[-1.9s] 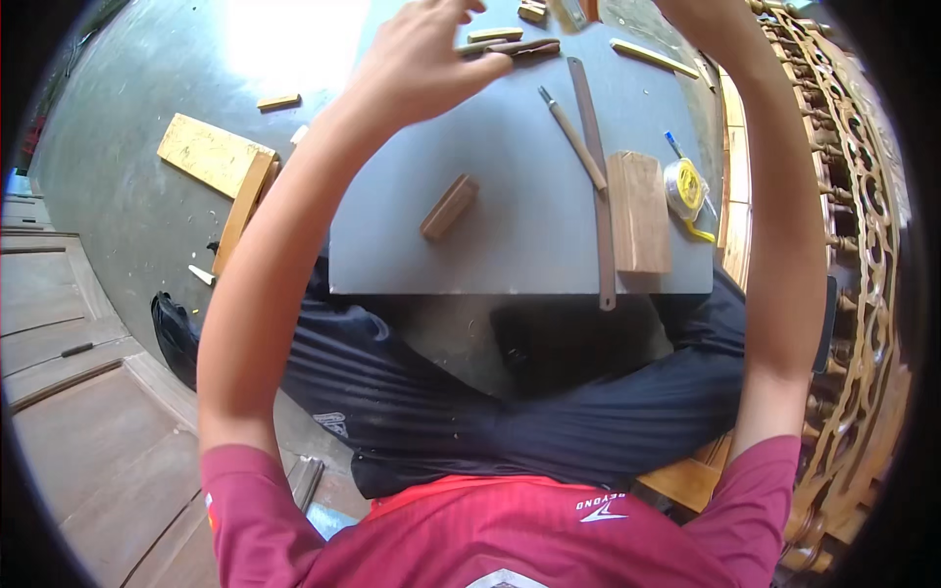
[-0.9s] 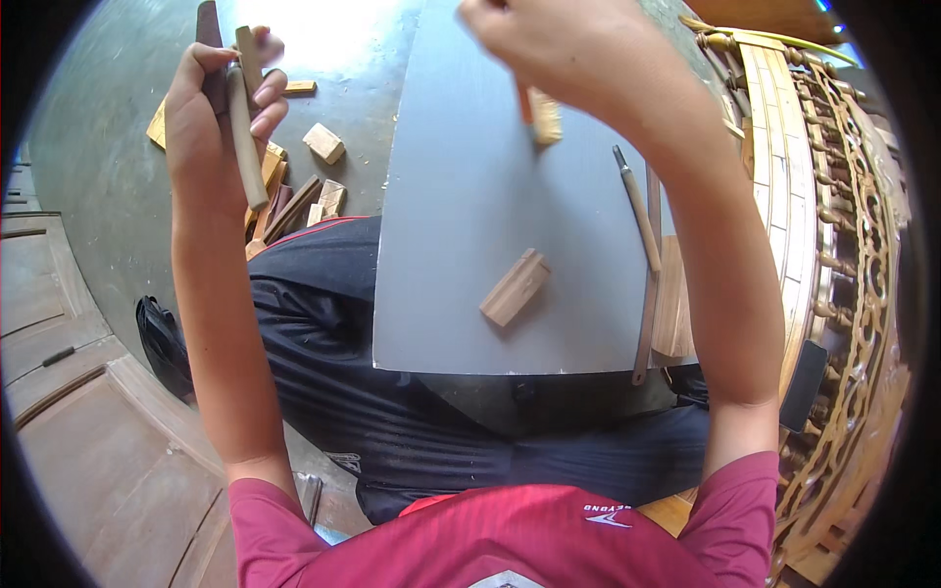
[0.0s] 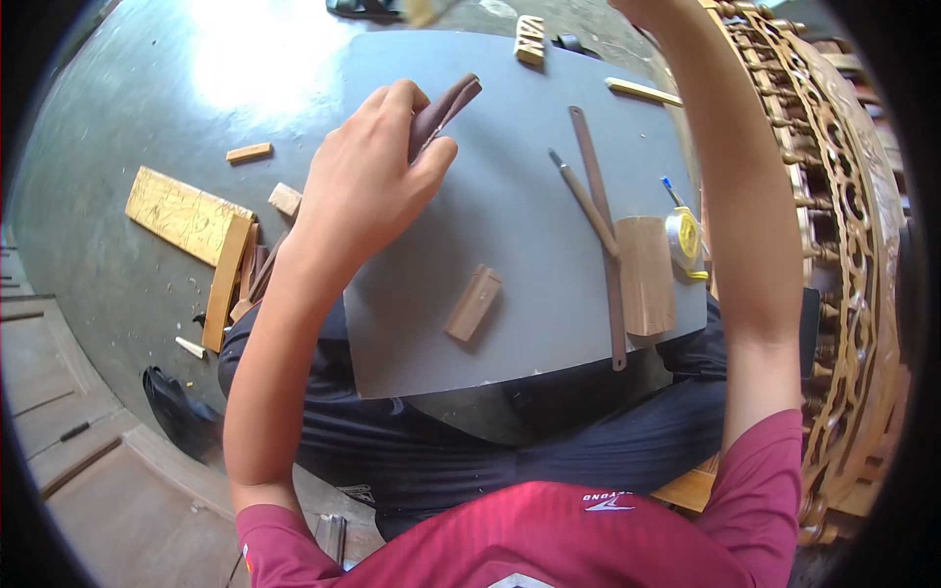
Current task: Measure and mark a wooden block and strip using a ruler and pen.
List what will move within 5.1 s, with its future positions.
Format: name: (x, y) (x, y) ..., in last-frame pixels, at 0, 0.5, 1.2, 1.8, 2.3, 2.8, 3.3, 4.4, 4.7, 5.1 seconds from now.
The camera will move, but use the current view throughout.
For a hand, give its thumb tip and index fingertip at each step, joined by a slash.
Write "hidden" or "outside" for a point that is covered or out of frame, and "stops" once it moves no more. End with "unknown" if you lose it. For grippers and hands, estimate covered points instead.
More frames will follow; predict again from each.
orange-handled paintbrush: (429, 9) (603, 44) (614, 45) (686, 105) (731, 158) (736, 178) (749, 198) (755, 212) (769, 272) (781, 254)
bunch of sanding sticks and rolled sandpaper: (438, 115) (483, 146) stops
carved wooden letter block: (529, 40) (521, 43) (477, 64) (468, 67) stops
yellow tape measure: (682, 238) (682, 238) (682, 238) (682, 238) (682, 238) (667, 229) (690, 217) hidden hidden hidden
clear pen with blue cap: (678, 203) (678, 203) (678, 203) (678, 203) (678, 203) (655, 238) (675, 219) (621, 187) (647, 180) (606, 206)
large brown wooden block: (644, 275) (644, 275) (644, 275) (644, 275) (644, 275) (644, 275) (644, 275) (616, 300) (631, 299) (587, 305)
left hand: (441, 139)/(412, 123) (531, 72)/(494, 42) (479, 91)/(453, 54) (575, 137)/(568, 88) (666, 257)/(666, 185) (648, 250)/(643, 199) (669, 223)/(664, 199) (594, 262)/(628, 259) (605, 274)/(651, 271) (556, 329)/(627, 294)
right hand: outside (639, 2)/(636, 34) (612, 5)/(614, 21) (684, 81)/(690, 97) (756, 132)/(752, 149) (770, 149)/(766, 179) (786, 157)/(783, 193) (754, 206)/(749, 221) (780, 269)/(760, 276) (729, 269)/(730, 260)

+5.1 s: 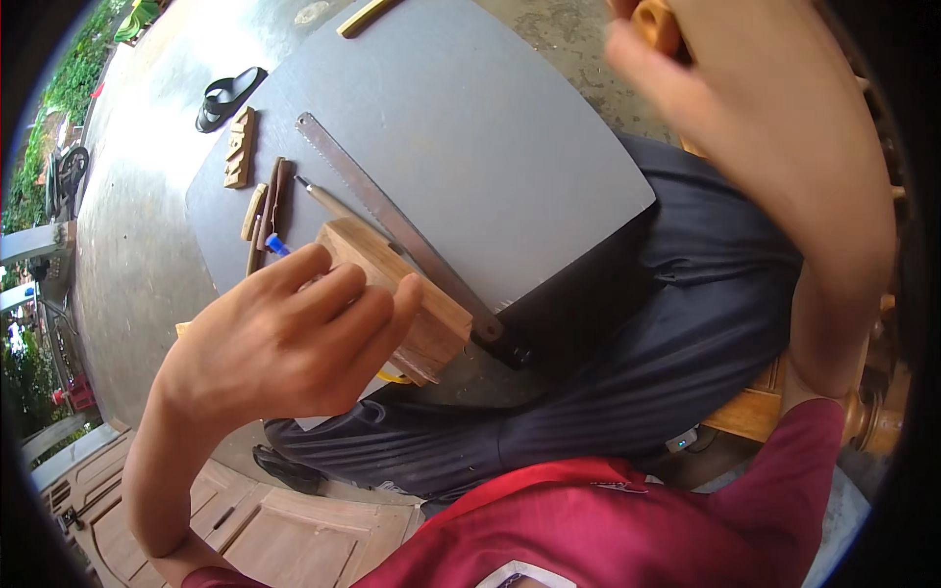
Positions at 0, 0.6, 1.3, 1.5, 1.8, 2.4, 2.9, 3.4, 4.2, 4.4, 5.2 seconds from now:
orange-handled paintbrush: (656, 25) (460, 25) (490, 38) (470, 23) (364, 42) (281, 8) (281, 37) outside outside outside outside
yellow tape measure: hidden hidden hidden hidden hidden hidden hidden (367, 61) (354, 81) stops
clear pen with blue cap: (279, 245) (294, 232) (299, 178) (440, 233) (469, 189) (466, 207) (456, 211) (395, 47) stops
large brown wooden block: (404, 298) (407, 282) (439, 248) (446, 215) (472, 177) (446, 164) (451, 166) (421, 168) stops
long pale wooden strip: (369, 15) (369, 15) (369, 15) (369, 15) (369, 15) (369, 15) (369, 15) (369, 15) (341, 3) (303, 32) outside
left hand: (364, 348)/(421, 272) (372, 299)/(417, 255) (386, 271)/(443, 205) (389, 230)/(435, 165) (412, 200)/(469, 131) (423, 210)/(464, 131) (414, 208)/(464, 132) (393, 71)/(367, 67) (342, 17)/(321, 22) (283, 49)/(277, 53) outside
right hand: (518, 151)/(551, 116) (457, 19)/(489, 16) (492, 5)/(522, 16) outside (377, 9)/(405, 27) (282, 34)/(312, 15) (280, 15)/(307, 7) outside outside outside unknown

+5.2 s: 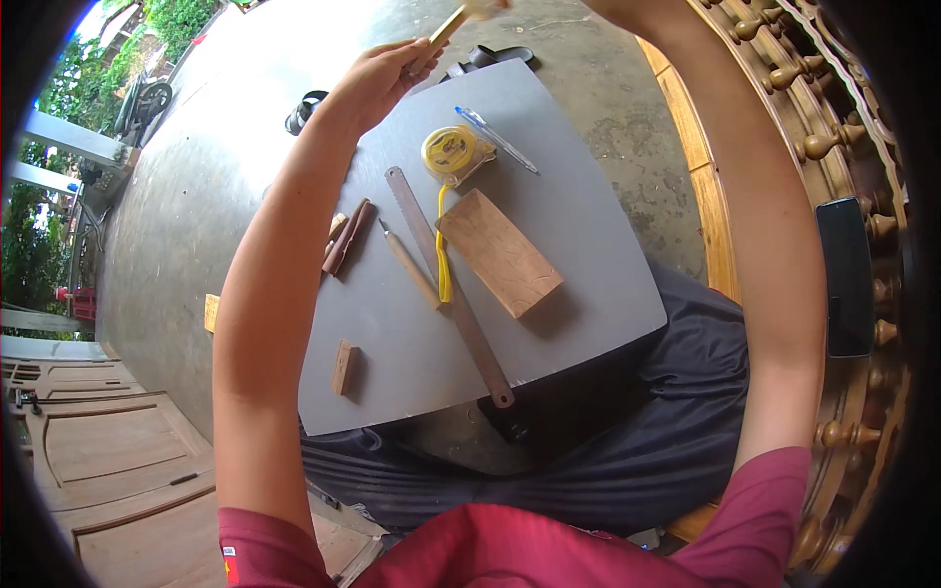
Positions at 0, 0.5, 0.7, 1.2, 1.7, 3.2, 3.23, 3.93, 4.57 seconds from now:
orange-handled paintbrush: (490, 6) (530, 18) (544, 23) (388, 133) (396, 246) stops
yellow tape measure: (454, 153) (454, 153) (454, 153) (454, 153) (454, 153) (454, 153) (454, 153) (454, 153) (463, 134)
long pale wooden strip: (447, 29) (428, 39) (371, 64) (272, 266) (378, 325) (388, 283) (388, 284) (392, 363) (370, 310)
left hand: (426, 38)/(438, 44) (400, 38)/(438, 52) (337, 82)/(379, 85) (281, 313)/(293, 303) (363, 353)/(341, 335) (432, 328)/(412, 337) (427, 332)/(409, 341) (400, 401)/(422, 402) (404, 385)/(408, 348)
right hand: outside outside outside (427, 131)/(417, 119) (459, 313)/(434, 253) (487, 310)/(477, 281) (486, 310)/(478, 282) (500, 271)/(503, 233) (453, 155)/(481, 110)

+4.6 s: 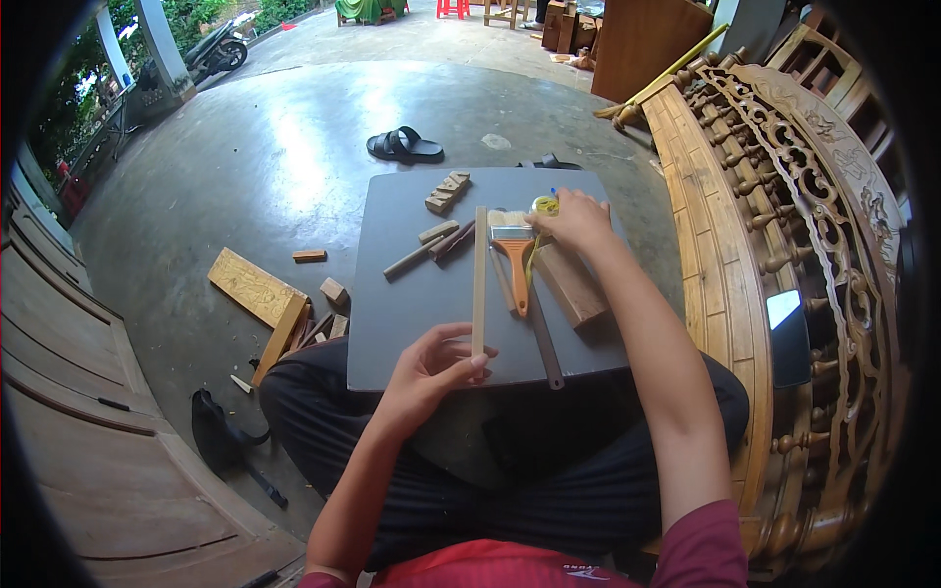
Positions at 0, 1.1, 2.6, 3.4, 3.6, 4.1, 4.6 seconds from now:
yellow tape measure: (547, 209) (605, 308) (551, 376) stops
long pale wooden strip: (479, 287) (548, 266) (279, 238) (392, 171) (387, 171) (403, 179) (403, 175)
left hand: (483, 354)/(482, 334) (566, 327)/(568, 322) (279, 279)/(330, 269) (418, 205)/(457, 189) stops
right hand: (538, 220)/(563, 197) (633, 285)/(602, 293) (535, 379)/(535, 371) (545, 354)/(535, 364) stops

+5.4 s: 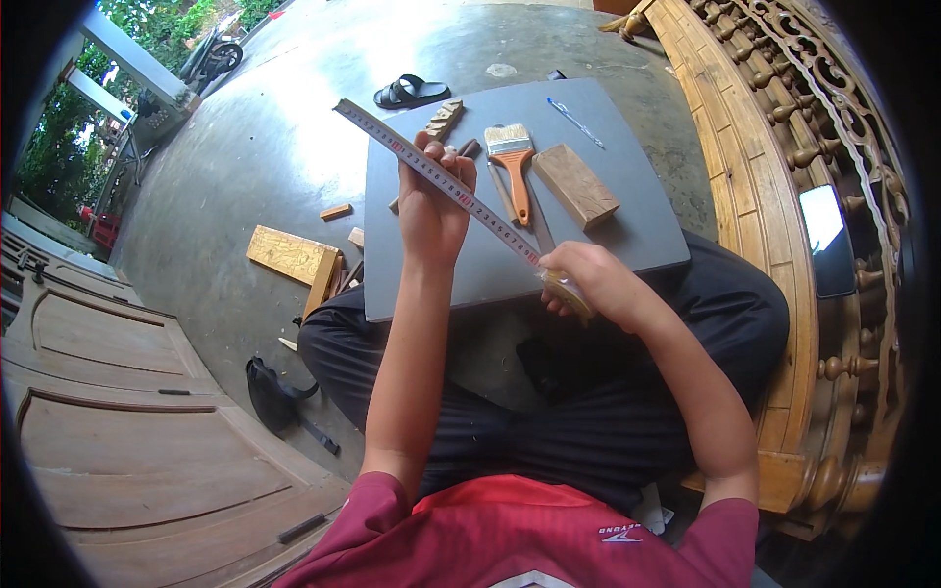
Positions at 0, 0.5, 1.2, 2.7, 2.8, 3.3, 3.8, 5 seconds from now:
yellow tape measure: (565, 291) (556, 281) (551, 267) (729, 191) (725, 191) (719, 218) (725, 215) (629, 228)
long pale wooden strip: (388, 141) (403, 167) (409, 171) (447, 142) (448, 138) (451, 135) (453, 135) (500, 135)
left hand: (403, 150)/(423, 134) (410, 168)/(426, 156) (420, 169)/(434, 164) (425, 156)/(465, 159) (428, 153)/(466, 165) (445, 149)/(469, 170) (444, 151)/(468, 171) (483, 155)/(508, 179)
right hand: (547, 253)/(546, 276) (537, 248)/(543, 260) (536, 246)/(544, 241) (724, 186)/(727, 137) (720, 187)/(725, 137) (711, 216)/(712, 199) (712, 214)/(717, 198) (614, 227)/(634, 227)

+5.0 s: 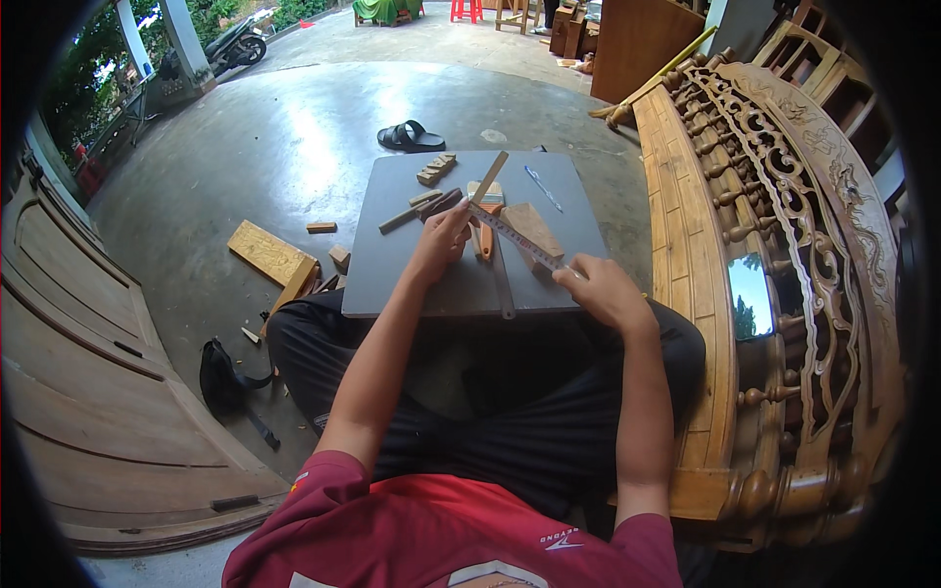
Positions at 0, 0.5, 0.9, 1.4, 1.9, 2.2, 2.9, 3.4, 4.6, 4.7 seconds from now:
yellow tape measure: (573, 276) (554, 272) (556, 272) (553, 271) (547, 274) (550, 272) (546, 279) (557, 257) (564, 247) (574, 253)
left hand: (466, 200)/(482, 224) (468, 200)/(481, 225) (469, 201)/(483, 225) (470, 202)/(480, 225) (470, 199)/(479, 219) (470, 199)/(480, 220) (469, 199)/(482, 219) (459, 193)/(477, 224) (463, 210)/(467, 210) (471, 210)/(479, 219)
right hand: (561, 271)/(578, 277) (547, 271)/(561, 268) (547, 268)/(560, 268) (546, 266)/(558, 270) (542, 268)/(554, 275) (543, 262)/(553, 273) (533, 301)/(550, 267) (544, 262)/(557, 244) (559, 233)/(571, 221) (569, 240)/(580, 229)

